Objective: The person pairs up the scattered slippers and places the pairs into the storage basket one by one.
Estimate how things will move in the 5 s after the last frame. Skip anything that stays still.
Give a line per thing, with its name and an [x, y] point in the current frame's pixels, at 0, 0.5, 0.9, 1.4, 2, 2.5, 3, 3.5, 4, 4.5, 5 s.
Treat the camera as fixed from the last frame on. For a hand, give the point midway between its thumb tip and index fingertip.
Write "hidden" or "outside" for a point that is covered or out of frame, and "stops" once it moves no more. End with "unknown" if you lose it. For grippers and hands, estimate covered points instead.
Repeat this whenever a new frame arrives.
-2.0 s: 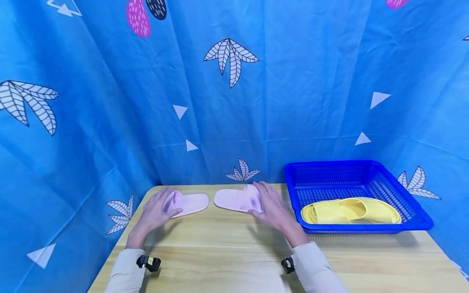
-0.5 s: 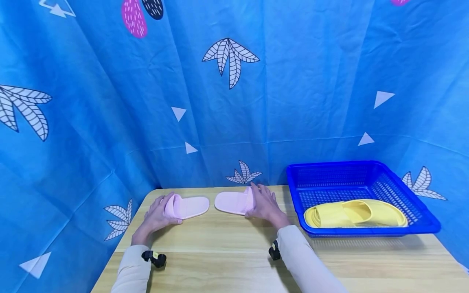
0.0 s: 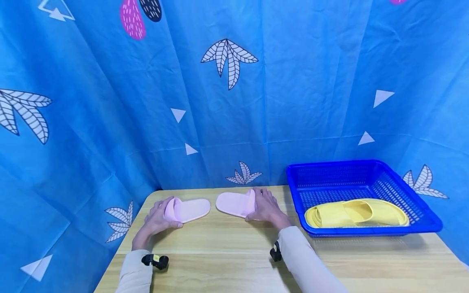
pink slipper: [184, 211] [182, 213] [178, 214] [175, 211] [181, 206] [190, 202] [201, 195] [213, 193] [218, 194] [224, 195] [227, 194]
pink slipper: [242, 204] [243, 207] [241, 201] [238, 193] [250, 193] [267, 192] [288, 192] [314, 189] [326, 191] stops
left hand: [174, 211] [172, 214] [169, 214] [166, 213] [172, 207] [180, 204] [192, 196] [204, 195] [207, 196] [214, 196] [217, 196]
right hand: [247, 204] [245, 207] [243, 203] [243, 194] [255, 195] [273, 195] [295, 196] [321, 195] [335, 195] [337, 196] [332, 197]

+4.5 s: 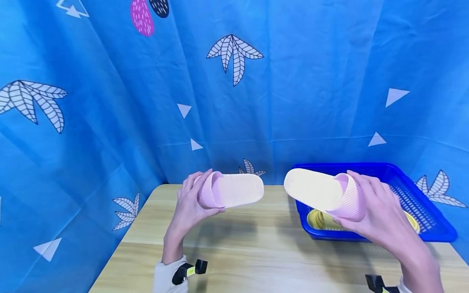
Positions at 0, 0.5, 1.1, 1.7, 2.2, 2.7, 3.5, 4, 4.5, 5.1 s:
pink slipper: [225, 190] [227, 189] [232, 192] [236, 194] [239, 196] [241, 198] [247, 200] [249, 201] [252, 202] [255, 204]
pink slipper: [331, 194] [328, 194] [325, 197] [321, 200] [319, 203] [313, 204] [303, 206] [297, 207] [293, 207] [287, 210]
left hand: [215, 191] [218, 191] [222, 192] [226, 193] [229, 195] [231, 196] [236, 199] [240, 200] [242, 202] [246, 203]
right hand: [339, 197] [334, 198] [329, 200] [324, 202] [320, 204] [317, 205] [306, 206] [301, 207] [297, 208] [291, 210]

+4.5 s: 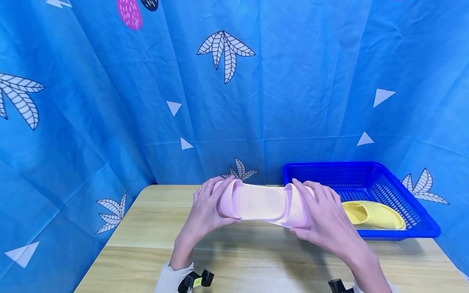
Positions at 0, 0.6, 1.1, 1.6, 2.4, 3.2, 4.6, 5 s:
pink slipper: [244, 202] [247, 204] [249, 205] [253, 207] [255, 207] [258, 208] stops
pink slipper: [285, 206] [279, 209] [276, 209] [272, 210] [270, 211] [270, 212] stops
left hand: [234, 201] [237, 203] [240, 204] [243, 206] [246, 206] [249, 207] [253, 209] [253, 209]
right hand: [289, 206] [283, 209] [278, 210] [273, 212] [272, 214] [272, 214] [268, 215] [266, 214]

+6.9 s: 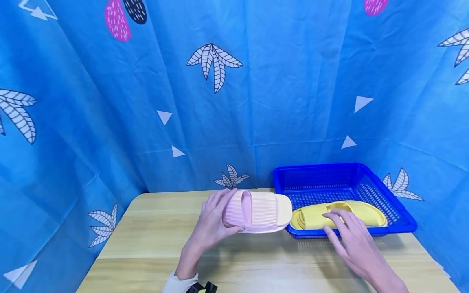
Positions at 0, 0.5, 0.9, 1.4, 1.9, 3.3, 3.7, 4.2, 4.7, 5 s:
pink slipper: [249, 211] [247, 208] [247, 207] [254, 206] [264, 198] [308, 180] [314, 180] [322, 180] [320, 188] [319, 189]
pink slipper: [256, 214] [254, 211] [254, 211] [260, 208] [270, 200] [315, 183] [320, 183] [328, 182] [326, 189] [324, 191]
left hand: [237, 210] [236, 209] [235, 208] [241, 205] [251, 198] [293, 177] [300, 177] [308, 178] [308, 184] [308, 185]
right hand: [324, 223] [341, 229] [346, 229] [348, 230] stops

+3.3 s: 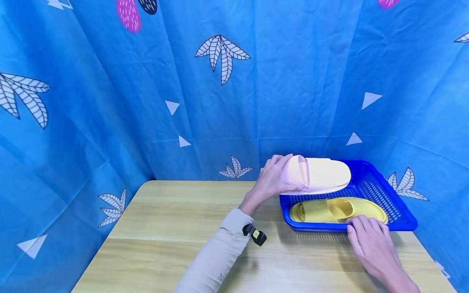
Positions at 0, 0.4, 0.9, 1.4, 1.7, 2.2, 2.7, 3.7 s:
pink slipper: [310, 175] [316, 175] [324, 176] [322, 183] [321, 185] [320, 187] stops
pink slipper: [317, 177] [322, 178] [330, 178] [328, 185] [326, 186] [325, 189] stops
left hand: [295, 171] [303, 172] [311, 173] [311, 179] [310, 180] [311, 182] [310, 182] [300, 183]

